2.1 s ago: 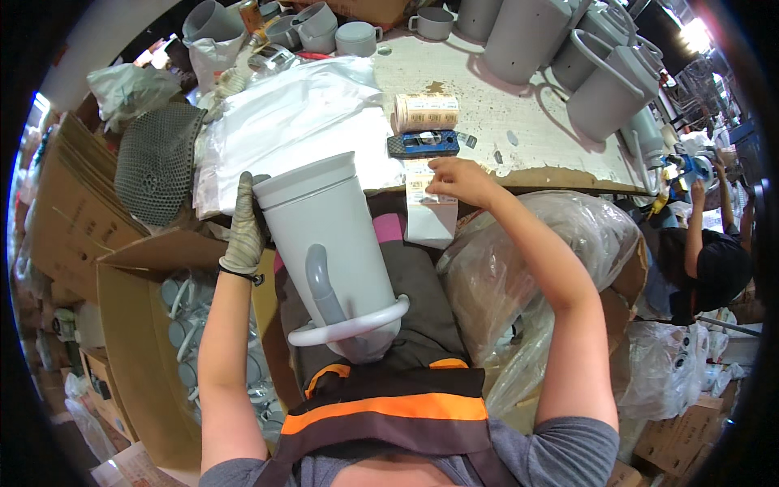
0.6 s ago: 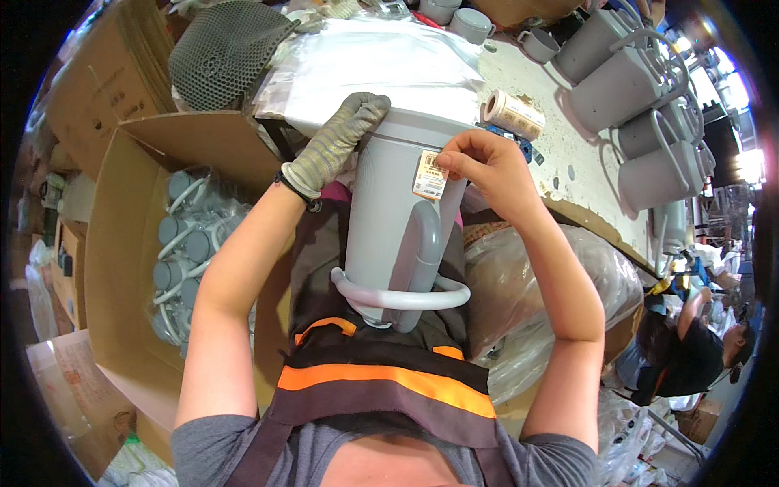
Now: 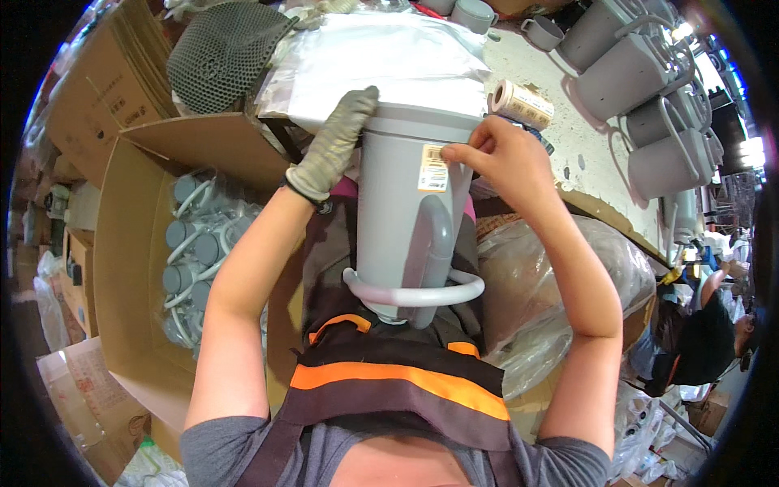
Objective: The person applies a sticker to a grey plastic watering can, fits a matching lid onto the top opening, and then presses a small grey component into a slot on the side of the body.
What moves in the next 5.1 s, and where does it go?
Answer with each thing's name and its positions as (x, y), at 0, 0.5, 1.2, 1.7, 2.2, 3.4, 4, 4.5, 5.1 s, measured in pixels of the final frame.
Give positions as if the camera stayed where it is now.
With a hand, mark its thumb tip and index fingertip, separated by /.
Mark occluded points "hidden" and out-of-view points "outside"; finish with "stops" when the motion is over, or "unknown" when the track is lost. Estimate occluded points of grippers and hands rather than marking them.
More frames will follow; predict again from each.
grey plastic jug with handles: (411, 207) (329, 217) (382, 213) (367, 198) (376, 187) (526, 225) (503, 217) (505, 211) (511, 205)
small printed sticker: (433, 168) (272, 234) (330, 254) hidden hidden hidden hidden hidden hidden
clear plastic bag: (383, 63) (386, 88) (380, 88) (367, 135) (368, 192) (480, 241) (471, 253) (479, 258) (481, 239)
left hand: (370, 98)/(376, 100) (228, 175)/(236, 154) (338, 135)/(344, 122) (344, 179)/(348, 168) (294, 297)/(299, 287) (496, 310)/(523, 306) (476, 304)/(488, 302) (472, 310)/(498, 300) (478, 303)/(495, 285)
right hand: (461, 152)/(479, 152) (393, 145)/(390, 132) (405, 89)/(393, 92) (367, 248)/(366, 243) (459, 299)/(460, 299) (523, 265)/(523, 261) (483, 293)/(486, 295) (483, 269)/(497, 268) (486, 254)/(495, 262)

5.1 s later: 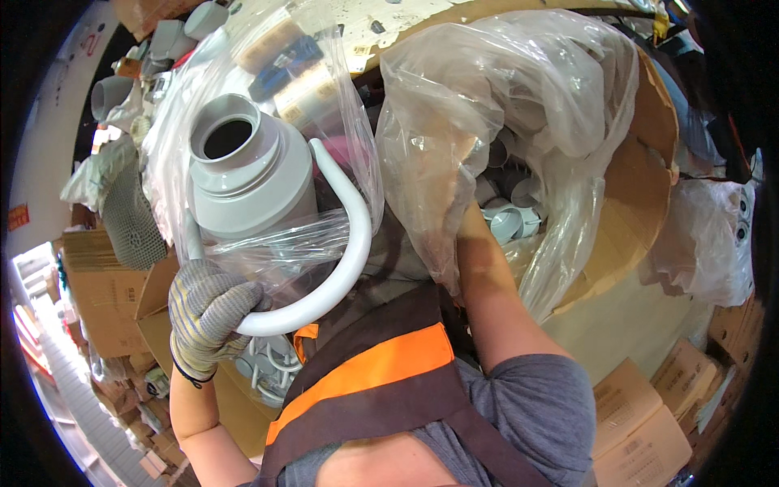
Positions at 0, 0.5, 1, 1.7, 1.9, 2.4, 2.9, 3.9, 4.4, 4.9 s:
grey plastic jug with handles: (252, 183) (247, 195) (214, 246) (213, 309) (166, 315) (158, 339) (175, 318) (219, 297) stops
clear plastic bag: (278, 225) (253, 265) (162, 289) (223, 330) (191, 323) (157, 344) (173, 316) (224, 284) stops
grey cup-shaped lid: hidden (527, 229) (254, 130) (171, 271) (119, 274) (144, 342) (159, 320) (213, 296) stops
left hand: (268, 314)/(258, 292) (277, 305)/(263, 291) (259, 346)/(247, 336) (125, 312)/(110, 285) (79, 333)/(69, 311) (161, 340)/(145, 334) (163, 332)/(154, 325) (238, 314)/(239, 312) (274, 318)/(272, 305) (286, 326)/(280, 305)
right hand: (441, 153)/(461, 151) (576, 221)/(538, 191) (183, 71)/(195, 87) (131, 147)/(120, 133) (190, 107)/(162, 79) (174, 179)/(180, 175) (286, 153)/(291, 151) (326, 193)/(332, 189) (318, 207)/(324, 203) (334, 205)/(336, 198)

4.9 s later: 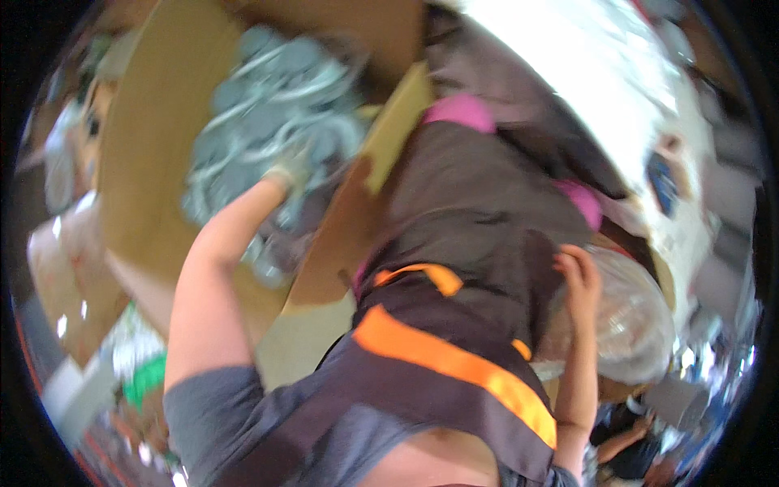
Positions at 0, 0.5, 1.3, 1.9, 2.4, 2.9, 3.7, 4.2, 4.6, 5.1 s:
grey plastic jug with handles: (676, 402) (676, 402) (674, 304) (729, 352) (696, 248) (645, 197) (568, 269) (582, 270) (625, 227) (558, 74)
left hand: (298, 183)/(316, 158) (298, 222)/(304, 202) (436, 219)/(438, 208) (599, 241)/(634, 190) (583, 221)/(578, 198) (553, 147)/(555, 152) (555, 226)/(547, 206) (484, 221)/(484, 203) (483, 154)/(469, 107) (387, 23)/(406, 15)
right hand: (564, 254)/(560, 244) (629, 263)/(631, 252) (655, 330)/(661, 334) (696, 415)/(695, 407) (694, 343)/(686, 327) (551, 289)/(636, 213) (648, 293)/(632, 295) (654, 312)/(637, 315) (675, 320)/(666, 311) (703, 98)/(696, 96)

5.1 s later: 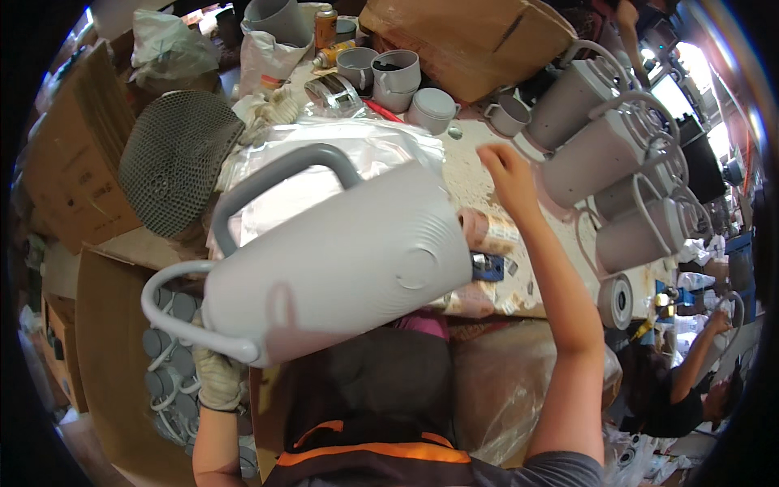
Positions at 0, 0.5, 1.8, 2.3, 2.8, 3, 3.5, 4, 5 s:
grey plastic jug with handles: (335, 265) (318, 250) (326, 193) (331, 218) stops
grey plastic sprue with discs: hidden hidden (545, 199) (426, 256) (509, 274) (508, 239) (472, 256) (496, 255) (460, 142)
small grey plastic disc: hidden hidden (586, 271) (476, 340) (527, 357) (539, 331) (524, 343) (532, 339) (489, 369)
left hand: (201, 324)/(215, 297) (204, 308)/(187, 293) (204, 266)/(207, 251) (461, 342)/(459, 334) (525, 348)/(530, 332) (539, 322)/(532, 315) (513, 333)/(513, 324) (536, 337)/(538, 332) (497, 193)/(471, 161)
right hand: (484, 153)/(482, 155) (440, 82)/(449, 81) (595, 279)/(590, 260) (483, 341)/(482, 329) (537, 352)/(535, 345) (537, 343)/(535, 336) (537, 338)/(521, 347) (552, 341)/(524, 346) (491, 375)/(499, 358)

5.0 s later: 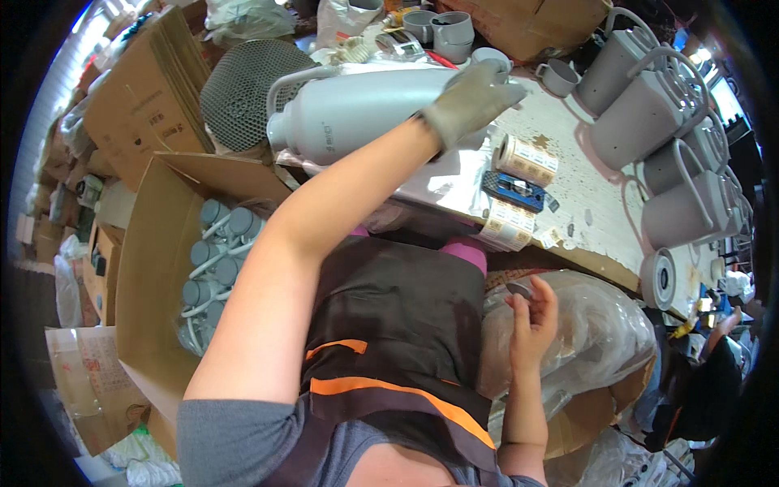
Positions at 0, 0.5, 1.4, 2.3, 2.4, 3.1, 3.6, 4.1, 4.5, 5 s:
grey plastic jug with handles: (371, 112) (391, 112) (363, 264) (365, 267) stops
grey plastic sprue with discs: (514, 93) (538, 108) stops
small grey plastic disc: (520, 290) (478, 273) (434, 277) (429, 279) (429, 279) (420, 298) (427, 294) (424, 302) (426, 302) (426, 291)
left hand: (526, 95)/(507, 78) (283, 100)/(299, 109) (284, 213)/(290, 219) (285, 215)/(293, 219) (285, 214)/(293, 219) (283, 219)/(291, 219) (283, 223)/(291, 222) (279, 231)/(288, 227) (282, 226)/(291, 222) (284, 219)/(294, 221)
right hand: (521, 297)/(531, 279) (481, 281)/(481, 267) (442, 279)/(446, 268) (434, 282)/(437, 269) (433, 285)/(437, 270) (417, 307)/(424, 289) (427, 298)/(435, 285) (423, 306)/(433, 295) (418, 313)/(431, 289) (423, 301)/(425, 278)

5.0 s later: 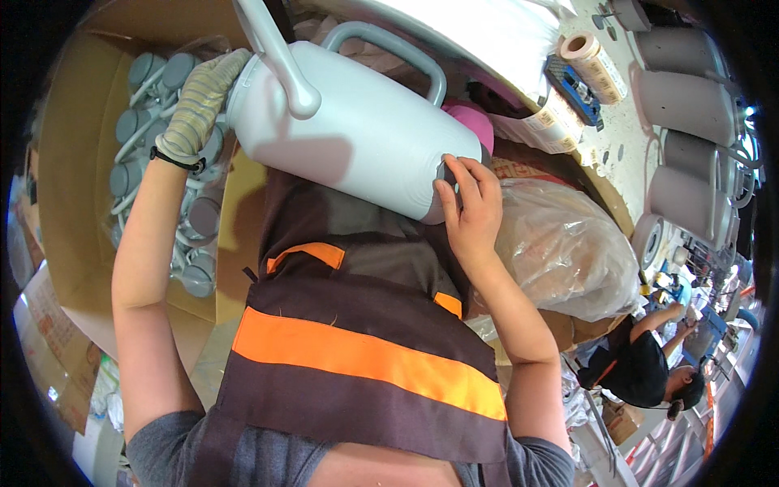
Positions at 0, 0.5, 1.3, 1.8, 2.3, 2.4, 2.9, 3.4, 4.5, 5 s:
grey plastic jug with handles: (351, 129) (349, 129) (349, 145) (352, 145) (350, 150) (348, 153) (344, 155) (349, 151) (347, 174) (347, 177)
small grey plastic disc: (447, 174) (438, 181) (439, 187) (443, 188) (436, 199) (432, 205) (427, 206) (435, 199) (434, 225) (427, 224)
left hand: (243, 54)/(256, 57) (241, 57)/(254, 55) (220, 87)/(233, 79) (217, 83)/(230, 74) (212, 95)/(223, 81) (212, 99)/(222, 82) (213, 93)/(224, 81) (207, 90)/(221, 82) (193, 166)/(187, 141) (199, 175)/(192, 146)
right hand: (438, 186)/(451, 158) (422, 198)/(442, 166) (441, 182)/(434, 177) (449, 176)/(436, 169) (450, 186)/(426, 181) (446, 191)/(425, 186) (437, 191)/(421, 193) (456, 188)/(426, 177) (431, 216)/(448, 198) (428, 213)/(433, 203)

